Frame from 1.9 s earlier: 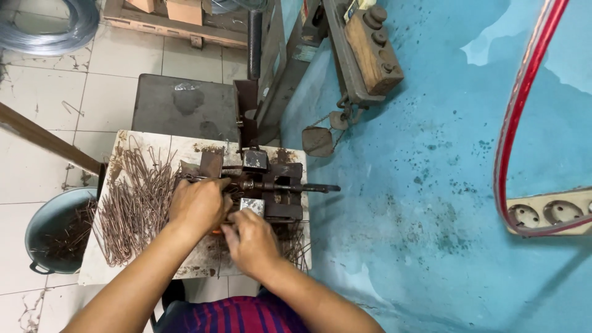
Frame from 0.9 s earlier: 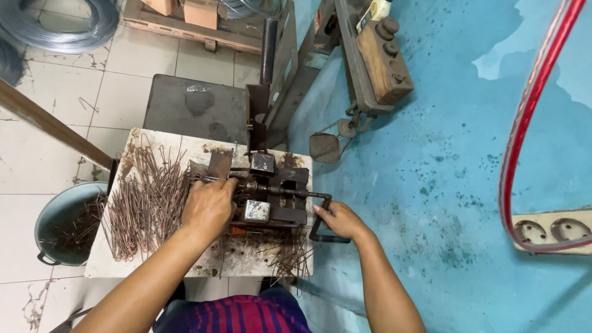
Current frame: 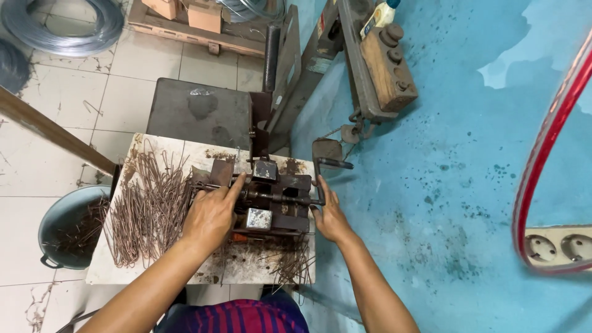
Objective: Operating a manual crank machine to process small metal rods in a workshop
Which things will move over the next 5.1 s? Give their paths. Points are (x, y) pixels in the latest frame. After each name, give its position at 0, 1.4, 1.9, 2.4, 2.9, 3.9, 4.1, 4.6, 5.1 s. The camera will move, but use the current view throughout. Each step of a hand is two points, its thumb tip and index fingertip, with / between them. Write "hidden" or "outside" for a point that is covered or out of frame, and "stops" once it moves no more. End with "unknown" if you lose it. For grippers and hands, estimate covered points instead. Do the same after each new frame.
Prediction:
black metal crank handle: (319, 180) (340, 184) (316, 219) (325, 173) (339, 209) (314, 200) (317, 234) (332, 176) (338, 238)
hinged clamp lever with black grip: (266, 93) (275, 176) (265, 215) (265, 213) (264, 213) (265, 211) (266, 214) (266, 215) (280, 175)
thin bent copper-colored rod: (237, 192) hidden (221, 189) (221, 189) (221, 189) (221, 189) (221, 189) (221, 189) hidden
left hand: (228, 214)/(240, 179) (308, 172)/(282, 177) (284, 262)/(274, 262) (286, 258)/(272, 263) (284, 256)/(270, 261) (285, 256)/(269, 261) (285, 257)/(269, 263) (286, 264)/(272, 262) (303, 152)/(285, 160)
right hand: (316, 210)/(320, 178) (356, 171)/(367, 161) (314, 250)/(309, 240) (335, 151)/(340, 141) (366, 228)/(364, 222) (318, 203)/(315, 205) (315, 279)/(325, 272) (349, 157)/(352, 148) (344, 278)/(349, 272)

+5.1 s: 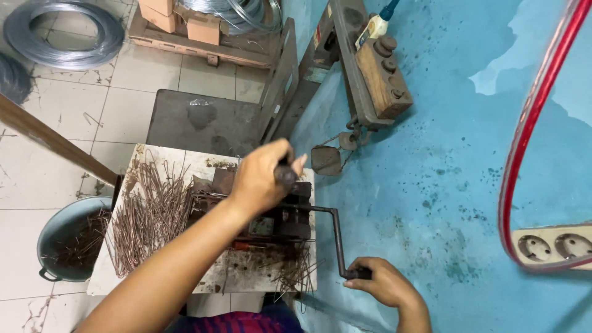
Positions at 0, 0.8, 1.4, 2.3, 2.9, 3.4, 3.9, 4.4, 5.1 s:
black metal crank handle: (339, 242) (321, 228) (303, 227) stops
hinged clamp lever with black grip: (281, 182) (265, 103) stops
thin bent copper-colored rod: hidden hidden hidden hidden hidden (193, 270) (239, 249) (242, 202) (226, 207)
left hand: (304, 160)/(287, 168) (225, 214)/(231, 217) (170, 254)/(159, 245) (169, 263)/(162, 266) (159, 273)/(160, 252) (189, 262)/(182, 268) (220, 234)/(217, 244) (222, 219)/(219, 200) (234, 230)/(232, 201)
right hand: (346, 283)/(350, 277) (310, 255)/(321, 239) (201, 283)/(209, 276) (191, 282)/(201, 276) (196, 284)/(205, 281) (204, 282)/(204, 256) (276, 254)/(271, 252) (280, 200)/(280, 198) (257, 203)/(259, 202)

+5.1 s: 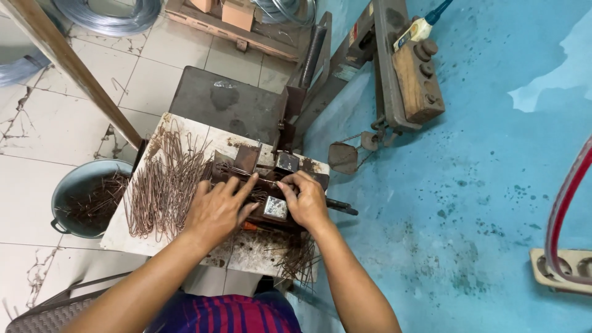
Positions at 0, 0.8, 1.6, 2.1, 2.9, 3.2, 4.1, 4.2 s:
black metal crank handle: (340, 206) (340, 206) (334, 188) (327, 212) (375, 199) (347, 169) (341, 171) (328, 196)
hinged clamp lever with black grip: (302, 89) (302, 89) (302, 89) (302, 89) (310, 97) (293, 190) (285, 194) (284, 194)
thin bent copper-colored rod: (255, 179) (252, 179) (250, 178) (249, 176) (242, 173) stops
left hand: (254, 207)/(255, 179) (245, 183)/(253, 180) (244, 192)/(261, 168) (254, 194)/(261, 162) (346, 72)/(339, 63) (321, 225)/(302, 227) (302, 238)/(284, 242) (302, 240)/(283, 243)
right hand: (280, 183)/(281, 183) (278, 230)/(276, 225) (329, 208)/(335, 178) (310, 245)/(320, 225) (383, 215)/(392, 205) (357, 154)/(360, 141) (346, 158)/(355, 151) (335, 203)/(331, 203)

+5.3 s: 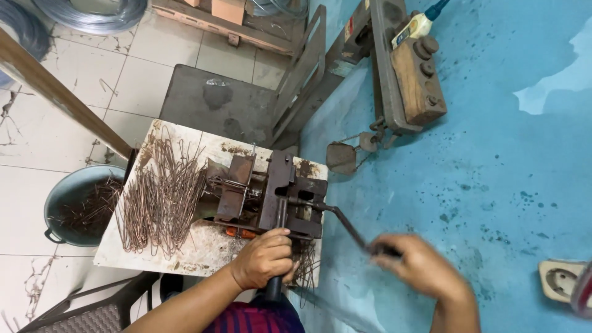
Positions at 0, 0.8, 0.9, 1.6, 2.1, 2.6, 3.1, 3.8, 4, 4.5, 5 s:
black metal crank handle: (351, 228) (341, 251) (354, 249) (369, 264) (353, 241) (348, 225) stops
hinged clamp lever with black grip: (280, 214) (280, 217) (280, 216) (304, 121) (295, 95) stops
thin bent copper-colored rod: hidden hidden hidden hidden hidden hidden hidden hidden (210, 230) (254, 225) (280, 206)
left hand: (299, 261)/(280, 267) (299, 266)/(281, 271) (301, 268)/(283, 270) (328, 126)/(302, 115) (275, 142)/(279, 116) (186, 245)/(179, 235) (178, 243)/(175, 236) (184, 240)/(179, 234) (201, 234)/(197, 228) (217, 201)/(220, 200) (236, 201)/(235, 192)
right hand: (370, 261)/(368, 252) (343, 285)/(347, 279) (361, 275)/(358, 269) (340, 270)/(345, 285) (321, 260)/(329, 248) (197, 261)/(199, 248) (206, 265)/(208, 255) (208, 261)/(211, 248) (214, 257)/(219, 224) (281, 252)/(279, 249) (312, 211)/(311, 209)

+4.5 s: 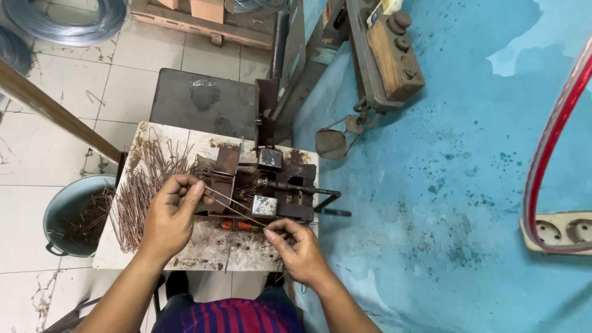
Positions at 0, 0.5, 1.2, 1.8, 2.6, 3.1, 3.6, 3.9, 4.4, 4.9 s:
black metal crank handle: (327, 202) (327, 202) (327, 202) (327, 202) (324, 166) (319, 198) (325, 218) (349, 218) (324, 166) (342, 208)
hinged clamp lever with black grip: (274, 80) (274, 80) (274, 80) (274, 80) (274, 80) (274, 80) (274, 80) (273, 84) (270, 196) (271, 198)
thin bent copper-colored rod: (234, 205) (259, 186) (243, 180) (237, 180) (236, 180) (235, 181) (225, 175) stops
left hand: (200, 188)/(204, 188) (219, 188)/(219, 180) (245, 203)/(242, 179) (220, 194)/(238, 175) (233, 198)/(247, 160) (236, 200)/(244, 157) (263, 98)/(242, 64) (296, 63)/(269, 38) (293, 256)/(283, 247) (293, 244)/(283, 248)
right hand: (268, 234)/(266, 232) (296, 192)/(296, 191) (271, 184)/(270, 184) (274, 221)/(273, 218) (321, 197)/(328, 165) (310, 212)/(314, 204) (312, 254)/(312, 240) (355, 250)/(349, 234) (326, 152)/(328, 140) (351, 255)/(348, 249)

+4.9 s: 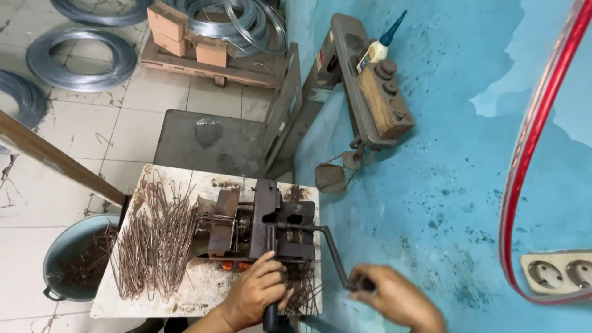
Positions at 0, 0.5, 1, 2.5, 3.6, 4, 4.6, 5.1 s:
black metal crank handle: (336, 256) (315, 227) (338, 218) (338, 239) (343, 261) (333, 253) (321, 237) (321, 237)
hinged clamp lever with black grip: (269, 240) (268, 238) (268, 240) (268, 239) (282, 218) (266, 131) (266, 123) (266, 123)
left hand: (292, 289)/(282, 293) (291, 285)/(276, 293) (290, 286)/(276, 294) (290, 284)/(278, 291) (307, 200)/(291, 215) (271, 142)/(261, 119) (187, 231)/(184, 219) (163, 299)/(169, 276)
right hand: (351, 298)/(348, 291) (315, 236)/(317, 240) (362, 221)/(367, 213) (359, 265)/(357, 253) (333, 286)/(352, 310) (319, 277)/(330, 276) (258, 285)/(266, 279) (185, 301)/(188, 282)

